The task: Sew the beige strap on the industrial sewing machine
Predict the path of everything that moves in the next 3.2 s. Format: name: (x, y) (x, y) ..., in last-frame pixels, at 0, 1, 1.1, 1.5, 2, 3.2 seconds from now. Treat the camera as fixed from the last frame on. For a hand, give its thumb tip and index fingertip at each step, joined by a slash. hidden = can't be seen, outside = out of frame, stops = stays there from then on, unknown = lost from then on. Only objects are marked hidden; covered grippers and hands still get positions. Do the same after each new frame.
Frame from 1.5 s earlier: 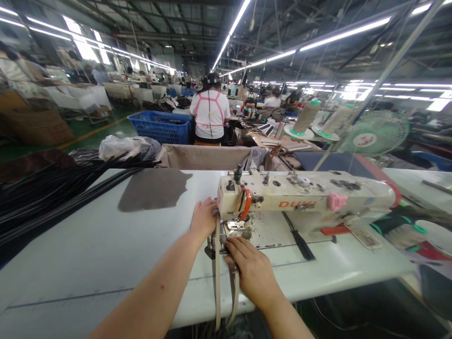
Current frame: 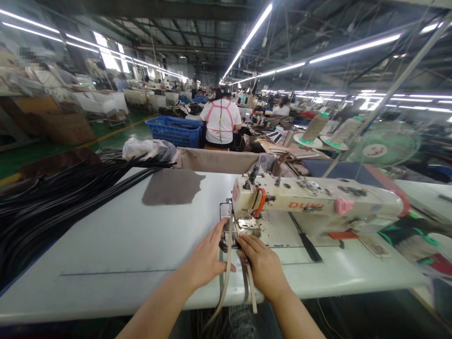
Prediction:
long beige strap: (228, 266) (221, 271) (221, 272) (221, 276) (223, 270) (223, 270)
beige strap: (249, 273) (241, 244) stops
pink thread snips: hidden (238, 274) (237, 275) (230, 267) (277, 250) (308, 224)
left hand: (231, 266)/(225, 218) (216, 267)/(216, 277) (216, 271)/(216, 282) (220, 282)/(219, 295) (139, 243)/(135, 251) unknown
right hand: (243, 251)/(236, 238) (241, 278)/(236, 267) (240, 280)/(234, 268) (233, 274)/(228, 263) (271, 251)/(270, 251) (305, 193)/(306, 184)

